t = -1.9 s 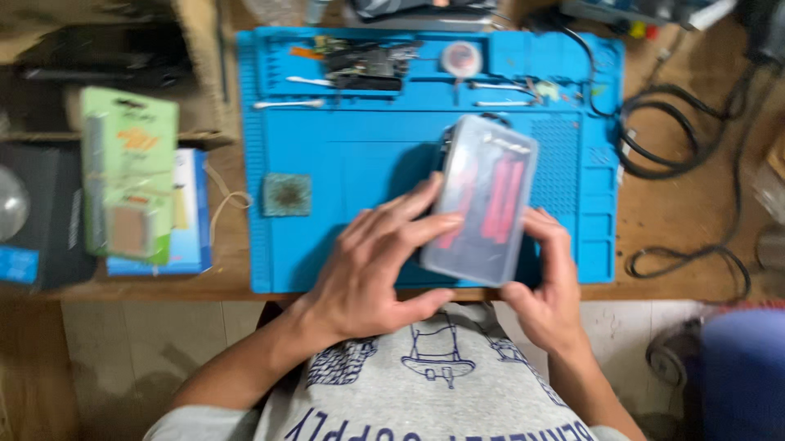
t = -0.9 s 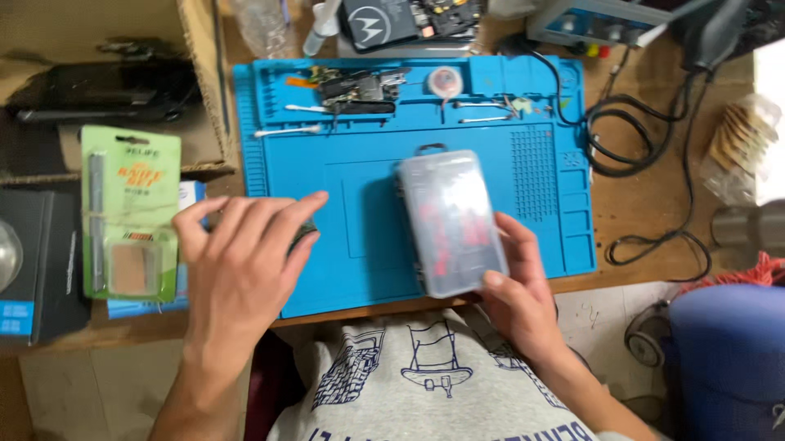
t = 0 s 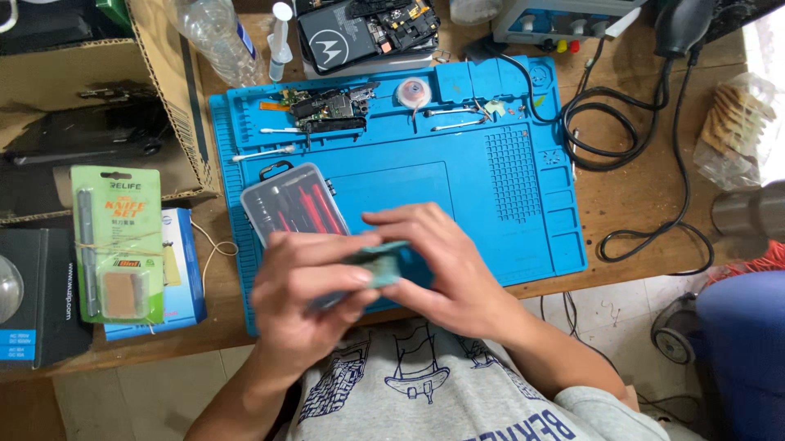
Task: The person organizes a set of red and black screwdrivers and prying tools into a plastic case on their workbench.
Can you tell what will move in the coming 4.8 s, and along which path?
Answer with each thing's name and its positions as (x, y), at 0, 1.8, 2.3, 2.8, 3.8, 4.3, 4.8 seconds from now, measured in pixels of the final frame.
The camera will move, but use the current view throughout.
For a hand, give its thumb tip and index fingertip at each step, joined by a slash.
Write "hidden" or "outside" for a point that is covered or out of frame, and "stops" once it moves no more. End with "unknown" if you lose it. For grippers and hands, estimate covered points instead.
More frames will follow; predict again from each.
small green square sponge: (379, 265) (450, 213) (401, 197) (392, 186) stops
clear plastic bottle with white cap: (7, 288) hidden outside (448, 335) (469, 301) (489, 260) (485, 257)
right hand: (378, 287)/(367, 244) (455, 224)/(466, 225) (421, 224)/(430, 172) (515, 270)/(529, 290) (583, 300)/(546, 250) (604, 266)/(626, 224) (601, 233)/(625, 239)

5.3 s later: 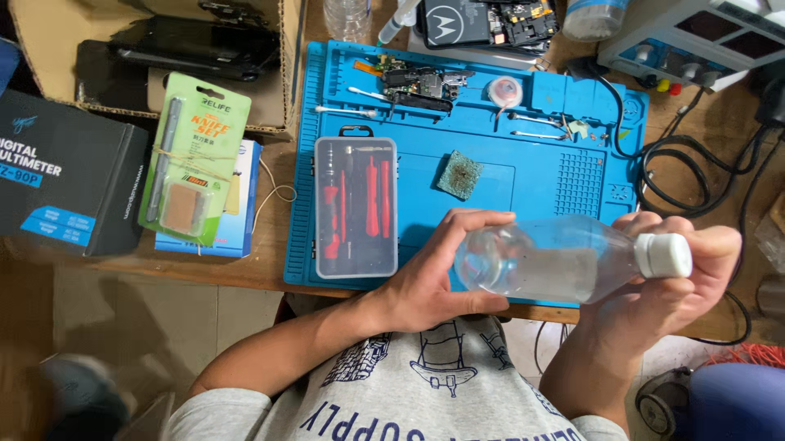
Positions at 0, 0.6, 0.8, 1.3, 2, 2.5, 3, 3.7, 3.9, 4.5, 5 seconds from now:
small green square sponge: (460, 175) (460, 175) (460, 175) (460, 175) (460, 175) (460, 175) (460, 175) (462, 164) (460, 170) (459, 193) (459, 211)
clear plastic bottle with white cap: (564, 260) (552, 255) (551, 260) (559, 279) (529, 247) (575, 151) (568, 156) stops
left hand: (505, 305)/(506, 218) (505, 297)/(503, 214) (505, 301)/(506, 219) (505, 319)/(517, 230) (508, 283)/(497, 203) (498, 334)/(519, 304) (493, 325)/(467, 329) (490, 312)/(491, 315) (486, 305)/(487, 306) (486, 313)/(491, 311) (485, 314)/(492, 311)
right hand: (677, 292)/(679, 260) (652, 287)/(659, 245) (651, 283)/(663, 251) (688, 323)/(658, 257) (619, 271)/(628, 218) (625, 150)/(661, 118) (654, 223)/(693, 170) (463, 184)/(462, 167) (463, 193)/(457, 179) (452, 223)/(481, 205) (451, 220)/(480, 213)

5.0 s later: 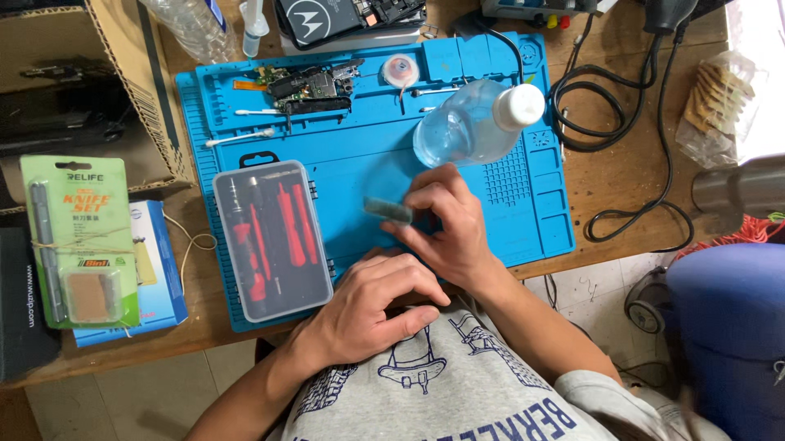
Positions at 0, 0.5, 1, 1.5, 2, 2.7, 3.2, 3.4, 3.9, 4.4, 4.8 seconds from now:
small green square sponge: (388, 211) (437, 225) (431, 273) (426, 261) (431, 252) (506, 202) (440, 203) (447, 231) (353, 227) stops
clear plastic bottle with white cap: (473, 124) (473, 124) (473, 124) (473, 124) (473, 124) (473, 124) (473, 124) (473, 124) (473, 124) (480, 133) (631, 202)
left hand: (438, 309)/(445, 302) (435, 297)/(435, 257) (430, 279)/(422, 264) (425, 275)/(430, 246) (423, 266)/(428, 243) (449, 297)/(454, 275) (405, 389)/(437, 351) (333, 385)/(365, 359) (346, 257)/(295, 176) (326, 244)/(302, 169) (324, 246)/(316, 169)
right hand: (383, 223)/(408, 208) (458, 224)/(441, 227) (465, 281)/(420, 263) (438, 279)/(430, 258) (455, 268)/(441, 235) (505, 217)/(558, 184) (453, 208)/(474, 186) (449, 216)/(452, 210) (527, 194)/(534, 188) (457, 177)/(540, 74) (592, 243)/(697, 167)

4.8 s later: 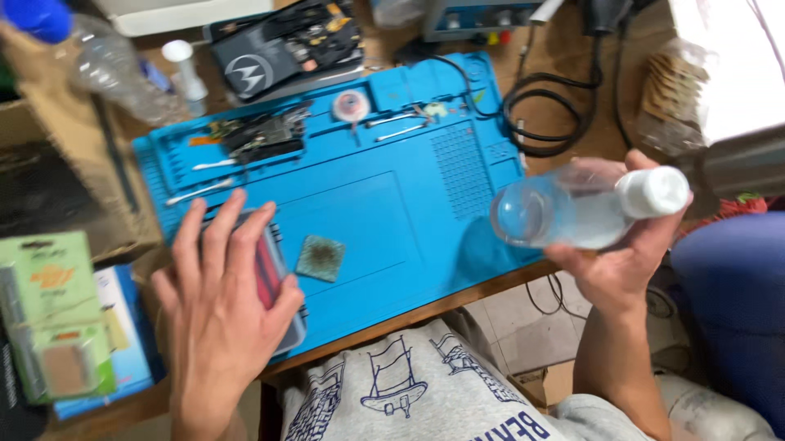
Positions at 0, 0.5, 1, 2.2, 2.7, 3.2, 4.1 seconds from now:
clear plastic bottle with white cap: (579, 206) (546, 241) (389, 250) (397, 251) stops
single white cotton swab: (520, 149) (520, 149) (520, 149) (521, 154) (531, 167) (549, 172) (388, 127)
left hand: (289, 284)/(270, 211) (281, 263)/(274, 220) (279, 263)/(273, 218) unknown
right hand: (546, 250)/(633, 166) (535, 292)/(598, 209) (403, 298)/(415, 209) (531, 164)/(538, 166) (542, 175)/(553, 176) (576, 195)/(589, 190) (403, 127)/(413, 117)

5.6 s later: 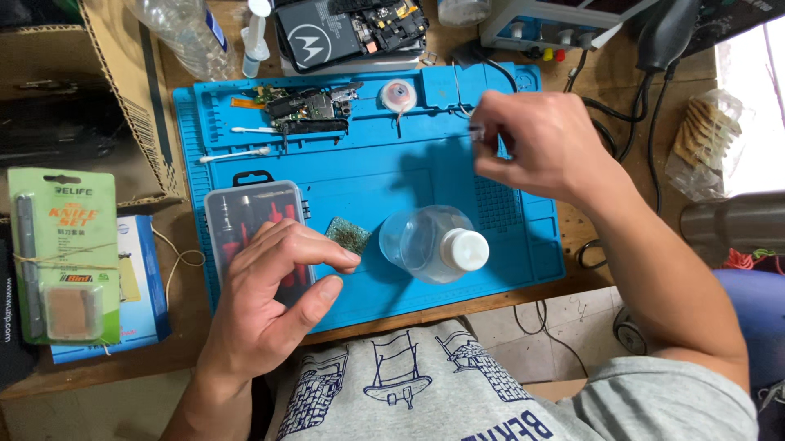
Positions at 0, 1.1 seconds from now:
small bunch of used cotton swabs: (476, 131) (471, 174)
right hand: (485, 150)/(483, 133) (470, 189)/(470, 172)

